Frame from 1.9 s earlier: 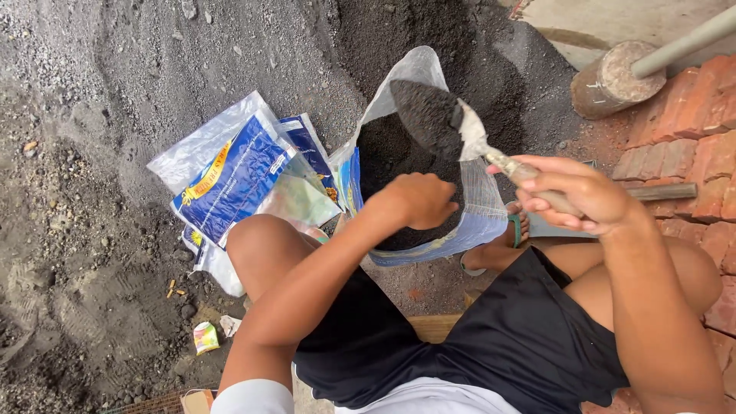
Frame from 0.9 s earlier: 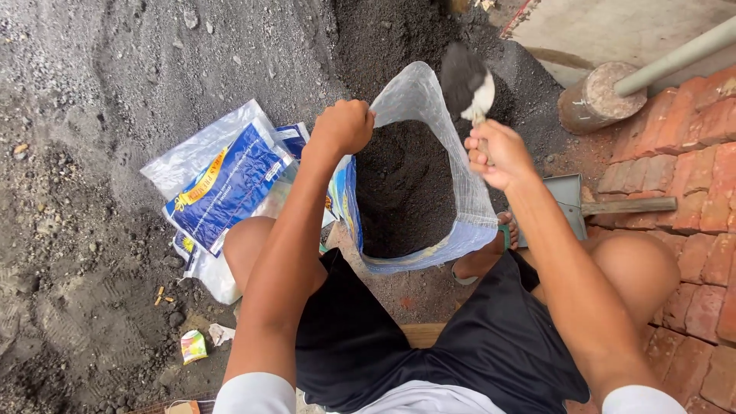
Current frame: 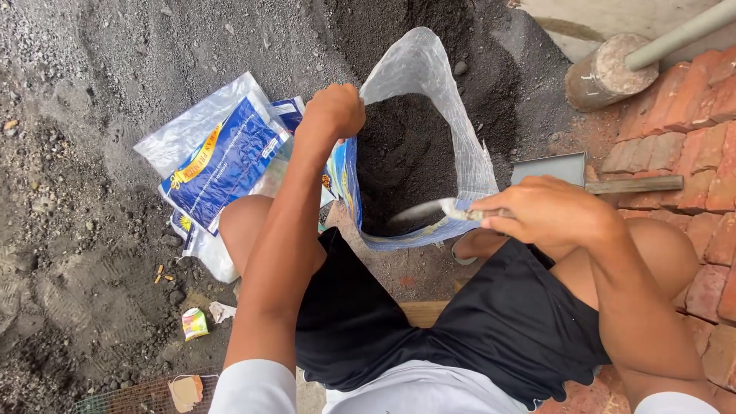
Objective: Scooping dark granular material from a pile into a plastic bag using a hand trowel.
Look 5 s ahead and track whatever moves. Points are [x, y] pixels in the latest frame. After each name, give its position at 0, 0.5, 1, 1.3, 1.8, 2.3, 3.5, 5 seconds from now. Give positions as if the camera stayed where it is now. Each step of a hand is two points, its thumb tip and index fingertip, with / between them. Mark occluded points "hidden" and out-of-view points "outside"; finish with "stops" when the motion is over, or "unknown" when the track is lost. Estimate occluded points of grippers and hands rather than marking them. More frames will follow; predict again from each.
metal hand trowel with wooden handle: [443, 208] [433, 194] [452, 117] [419, 135] [400, 170] [404, 166] [517, 77] [418, 121]
left hand: [344, 110]/[348, 126] [362, 104]/[352, 122] [366, 90]/[353, 104] [366, 83]/[369, 85] [353, 99]/[361, 102] [370, 72]/[362, 64] [461, 126]/[471, 119] [383, 52]/[404, 45]
right hand: [487, 223]/[470, 212] [463, 192]/[462, 187] [476, 147]/[484, 138] [421, 176]/[429, 154] [398, 199]/[402, 195] [417, 195]/[413, 188] [534, 116]/[514, 107] [443, 161]/[437, 139]

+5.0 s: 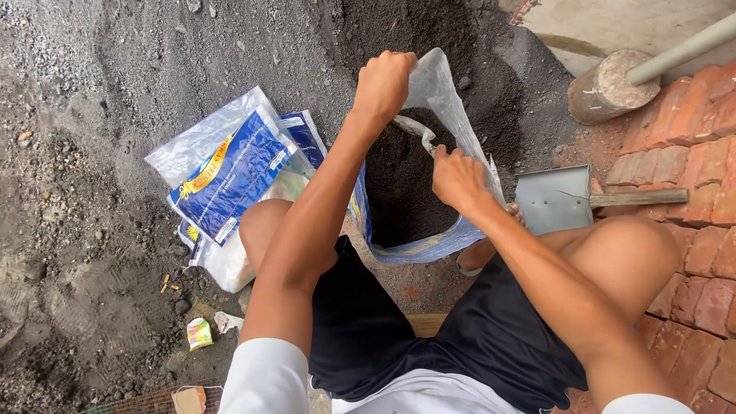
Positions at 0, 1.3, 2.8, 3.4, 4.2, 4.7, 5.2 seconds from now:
metal hand trowel with wooden handle: [424, 135] [445, 150] [521, 61] [479, 157] [453, 172] [442, 180] [429, 162]
left hand: [391, 69]/[411, 62] [440, 211]/[411, 212] [469, 175]/[488, 147] [400, 92]/[393, 81] [383, 82]/[373, 98] [394, 76]/[389, 71] [402, 103]/[396, 131]
right hand: [450, 173]/[444, 152] [475, 181]/[464, 179] [523, 107]/[523, 94] [525, 190]/[504, 164] [444, 200]/[451, 178] [441, 197]/[443, 181] [450, 190]/[440, 165]

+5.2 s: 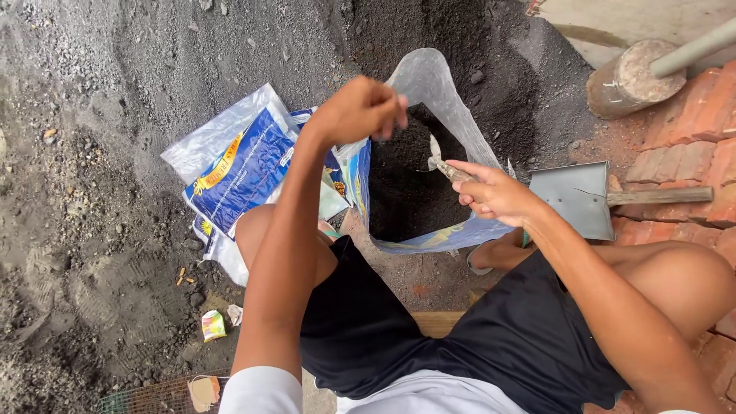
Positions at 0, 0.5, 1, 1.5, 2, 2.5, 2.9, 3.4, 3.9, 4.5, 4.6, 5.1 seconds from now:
metal hand trowel with wooden handle: [436, 159] [496, 119] [528, 77] [511, 96] [531, 58] [477, 132] [459, 146] [422, 138] [429, 184] [421, 181] [425, 182] [432, 180]
left hand: [406, 99]/[400, 128] [472, 176]/[476, 147] [469, 135]/[474, 126] [377, 74]/[372, 84] [474, 169]/[501, 134] [387, 96]/[365, 76] [386, 87]/[376, 102] [385, 86]/[385, 100] [384, 117]/[381, 96] [364, 101]/[356, 119] [351, 100]/[344, 117] [422, 147]/[411, 164]
right hand: [457, 187]/[448, 162] [556, 160]/[529, 122] [557, 119]/[553, 85] [509, 124]/[525, 111] [535, 115]/[549, 79] [534, 173]/[510, 140] [502, 183]/[490, 154] [430, 171]/[436, 152] [429, 210]/[434, 203] [415, 208]/[440, 218] [424, 206]/[440, 204] [440, 203]/[448, 186]

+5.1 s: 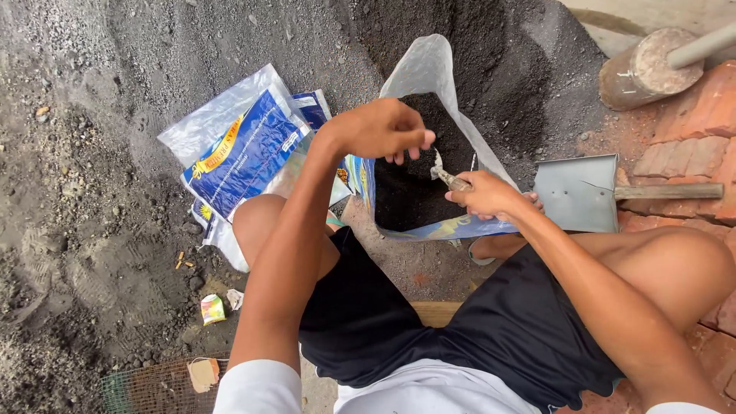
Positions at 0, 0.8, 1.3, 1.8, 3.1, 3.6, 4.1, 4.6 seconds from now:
metal hand trowel with wooden handle: [438, 170] [554, 93] [530, 104] [552, 37] [439, 130] [434, 161] [433, 178] [433, 176]
open blue and white woven plastic sack: [430, 155] [441, 156] [450, 154] [442, 155] [436, 155] stops
left hand: [433, 137]/[420, 155] [503, 167]/[508, 149] [450, 73]/[449, 41] [478, 122]/[479, 114] [384, 78]/[381, 92] unknown
right hand: [446, 195]/[454, 177] [603, 132]/[589, 141] [529, 125]/[527, 125] [536, 87]/[541, 82] [457, 179]/[448, 145] [435, 199]/[442, 180] [438, 201]/[442, 196] [445, 203]/[447, 183]

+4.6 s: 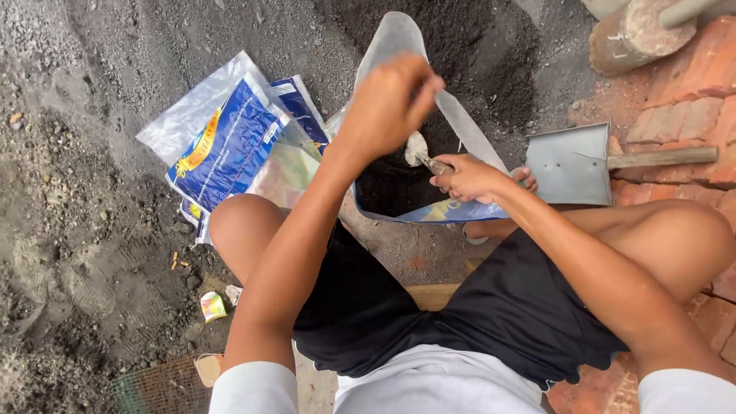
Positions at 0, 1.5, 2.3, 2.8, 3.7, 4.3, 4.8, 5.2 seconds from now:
metal hand trowel with wooden handle: [419, 154] [514, 70] [495, 109] [441, 155] [412, 173] [411, 158] [460, 130] [523, 63]
left hand: [429, 93]/[424, 95] [435, 76]/[434, 43] [363, 56]/[346, 81] [363, 55]/[356, 68] [350, 90]/[342, 86] [357, 46]/[350, 37] [425, 163]/[414, 176] [477, 123]/[501, 92]
right hand: [432, 182]/[433, 161] [504, 98]/[506, 94] [568, 162]/[538, 125] [457, 196]/[452, 169] [413, 196]/[414, 189] [425, 189]/[425, 174] [508, 170]/[484, 144] [587, 120]/[552, 94]

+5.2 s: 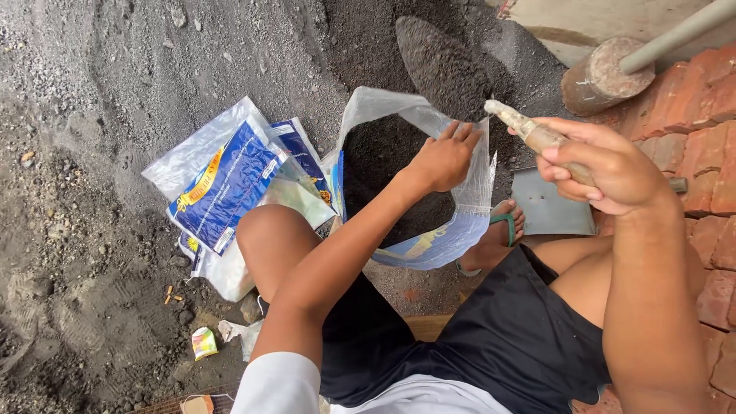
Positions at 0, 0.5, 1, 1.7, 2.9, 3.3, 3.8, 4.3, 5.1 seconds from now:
metal hand trowel with wooden handle: [490, 107] [500, 125] [482, 78] [462, 149] [400, 202] [381, 199] [395, 193] [437, 161] [495, 103]
left hand: [459, 158]/[478, 130] [394, 98]/[378, 55] [391, 111]/[389, 92] [369, 135]/[378, 139] [331, 126]/[348, 126] [327, 124]/[355, 106] [347, 92]/[341, 77] [340, 94]/[346, 120] [470, 164]/[481, 132]
right hand: [547, 154]/[517, 132] [500, 147]/[505, 146] [485, 113]/[483, 104] [515, 198]/[495, 163] [410, 237]/[409, 212] [376, 218]/[380, 216] [404, 223]/[397, 212] [472, 198]/[452, 182] [516, 152]/[514, 146]

